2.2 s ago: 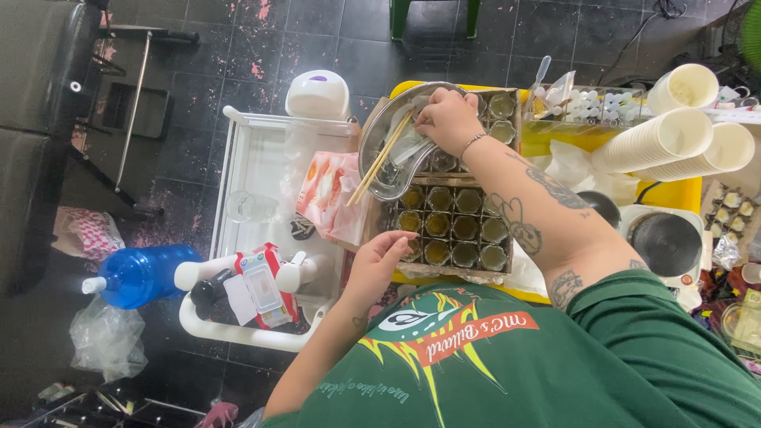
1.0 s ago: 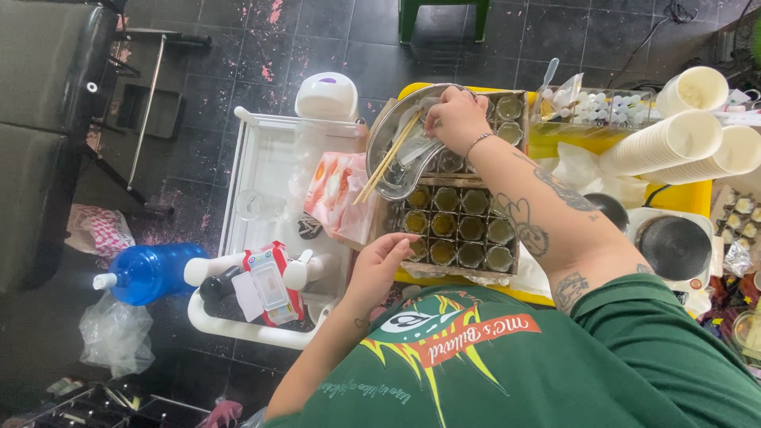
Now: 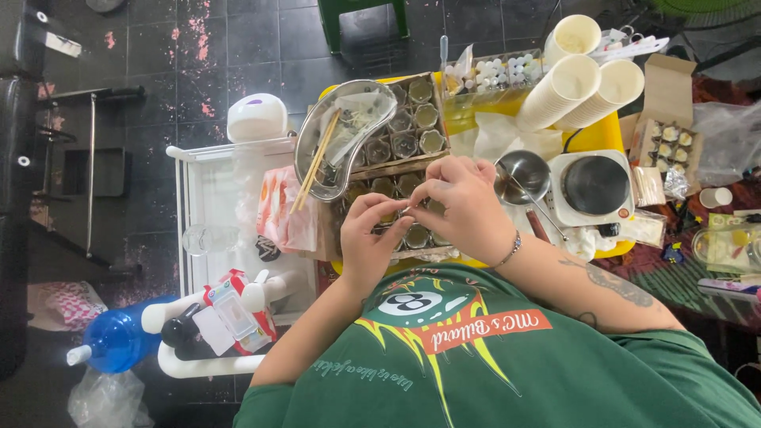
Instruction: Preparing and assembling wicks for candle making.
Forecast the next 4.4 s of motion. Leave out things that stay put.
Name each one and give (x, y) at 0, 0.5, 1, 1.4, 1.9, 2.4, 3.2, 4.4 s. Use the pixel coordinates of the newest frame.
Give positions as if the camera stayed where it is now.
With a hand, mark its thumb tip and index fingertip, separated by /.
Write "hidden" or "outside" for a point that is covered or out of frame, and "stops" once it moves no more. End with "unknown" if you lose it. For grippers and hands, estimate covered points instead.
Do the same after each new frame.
short white candle wick: (404, 210) (423, 215) (428, 235) (427, 237) (426, 227) hidden hidden hidden
left hand: (411, 221)/(402, 201) (418, 229)/(417, 217) (414, 239)/(424, 246) (422, 249)/(429, 258) (410, 241)/(424, 245) (393, 241)/(406, 239) (381, 241)/(393, 235) (379, 242)/(389, 233)
right hand: (414, 216)/(417, 208) (438, 215)/(434, 205) (444, 228)/(442, 225) (441, 228)/(437, 224) (439, 215)/(438, 213) (427, 113)/(435, 112) (424, 110)/(430, 111) (427, 113)/(427, 115)

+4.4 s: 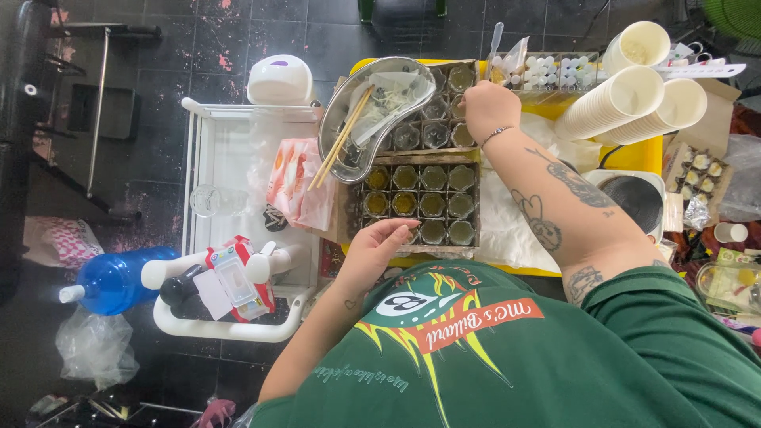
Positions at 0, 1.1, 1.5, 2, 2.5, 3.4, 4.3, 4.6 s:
kidney-shaped steel tray: (369, 114) (369, 114) (369, 114) (367, 125) (366, 126) (392, 186) stops
left hand: (406, 231)/(416, 223) (395, 245)/(406, 236) (392, 245)/(402, 238) (348, 188)/(340, 183) (341, 188)/(336, 179) (366, 250)/(366, 249) (344, 262)/(331, 237) (341, 214)/(335, 203)
right hand: (468, 105)/(468, 107) (401, 96)/(396, 95) (407, 104)/(400, 102) (403, 90)/(400, 77) (408, 84)/(415, 69) (414, 148)/(419, 132) (396, 164)/(393, 160) (397, 163)/(394, 159)

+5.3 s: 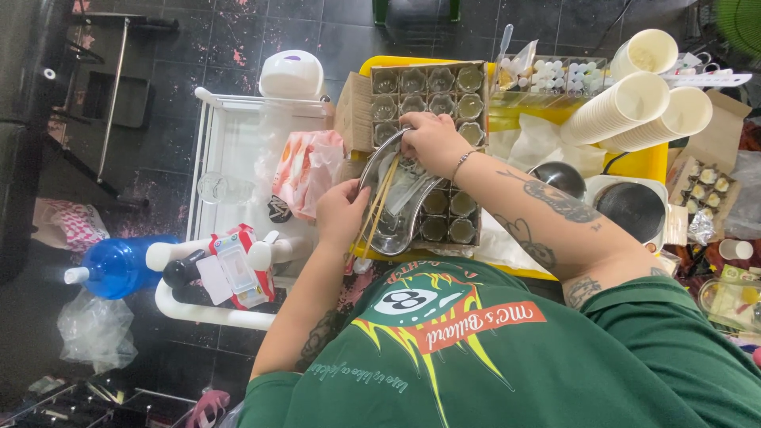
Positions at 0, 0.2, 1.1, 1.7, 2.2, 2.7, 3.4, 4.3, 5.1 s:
short white candle wick: hidden hidden hidden hidden (426, 165) (467, 187) (479, 198) hidden hidden
left hand: (367, 190)/(365, 183) (368, 190)/(366, 183) (370, 190)/(367, 183) (370, 188)/(362, 176) (421, 175)/(416, 166) (450, 194)/(451, 188) (466, 201)/(466, 194) (487, 132)/(481, 134) (479, 135)/(474, 132)
right hand: (413, 155)/(410, 155) (416, 153)/(410, 155) (419, 152)/(404, 148) (430, 140)/(419, 140) (444, 159)/(449, 158) (488, 191)/(482, 160) (484, 210)/(487, 196) (601, 245)/(570, 229) (611, 244)/(577, 230)

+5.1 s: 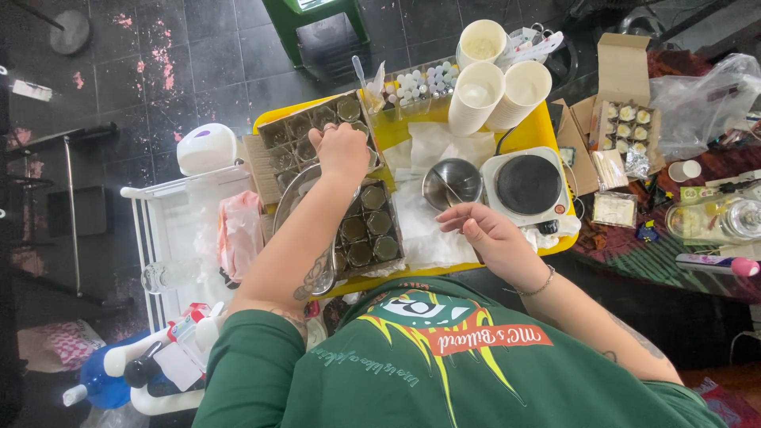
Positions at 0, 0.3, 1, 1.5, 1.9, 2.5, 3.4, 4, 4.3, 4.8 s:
left hand: (361, 151)/(356, 150) (355, 150)/(354, 149) (355, 150)/(353, 147) (312, 179)/(307, 175) (314, 209)/(308, 203) (322, 188)/(316, 186) (323, 192)/(313, 184) (316, 190)/(315, 183) stops
right hand: (466, 224)/(444, 218) (470, 223)/(447, 220) (469, 222)/(448, 220) (429, 223)/(419, 219) (350, 216)/(351, 203) (357, 215)/(362, 204) (346, 205)/(347, 192) (330, 181)/(328, 179) stops

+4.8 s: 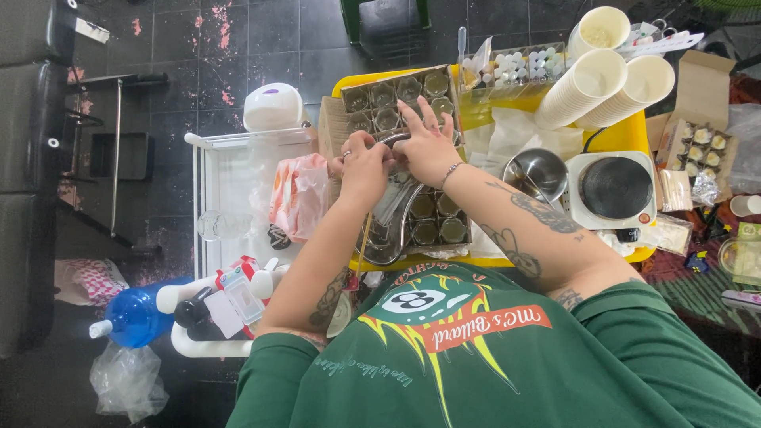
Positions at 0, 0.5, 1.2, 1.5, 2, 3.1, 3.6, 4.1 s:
short white candle wick: hidden hidden hidden (433, 194) (444, 197) (446, 196) (449, 174) (444, 168)
left hand: (391, 166)/(388, 159) (371, 161)/(381, 148) (423, 195)/(434, 182) (430, 199)/(435, 186) (433, 197)/(434, 184) (434, 210)/(432, 191) (382, 205)/(382, 194) (375, 201)/(375, 191)
right hand: (405, 167)/(400, 162) (399, 157)/(399, 150) (433, 196)/(423, 194) (443, 212)/(437, 214) (446, 225)/(456, 194) (465, 205)/(463, 198) (453, 176)/(455, 176) (450, 182)/(449, 179)

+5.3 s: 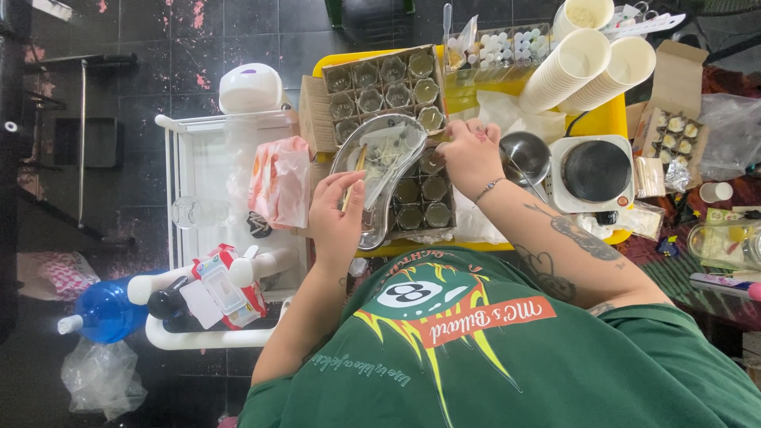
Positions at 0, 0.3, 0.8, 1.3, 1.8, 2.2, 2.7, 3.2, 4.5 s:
left hand: (361, 183)/(360, 174) (357, 184)/(357, 176) (343, 191)/(342, 182) stops
right hand: (447, 164)/(440, 163) (443, 140)/(437, 138) (393, 148)/(385, 146) (413, 129)/(401, 128) (416, 145)/(402, 137) (413, 148)/(403, 141) (417, 152)/(403, 137) (410, 144)/(397, 131) (407, 133)/(399, 131)

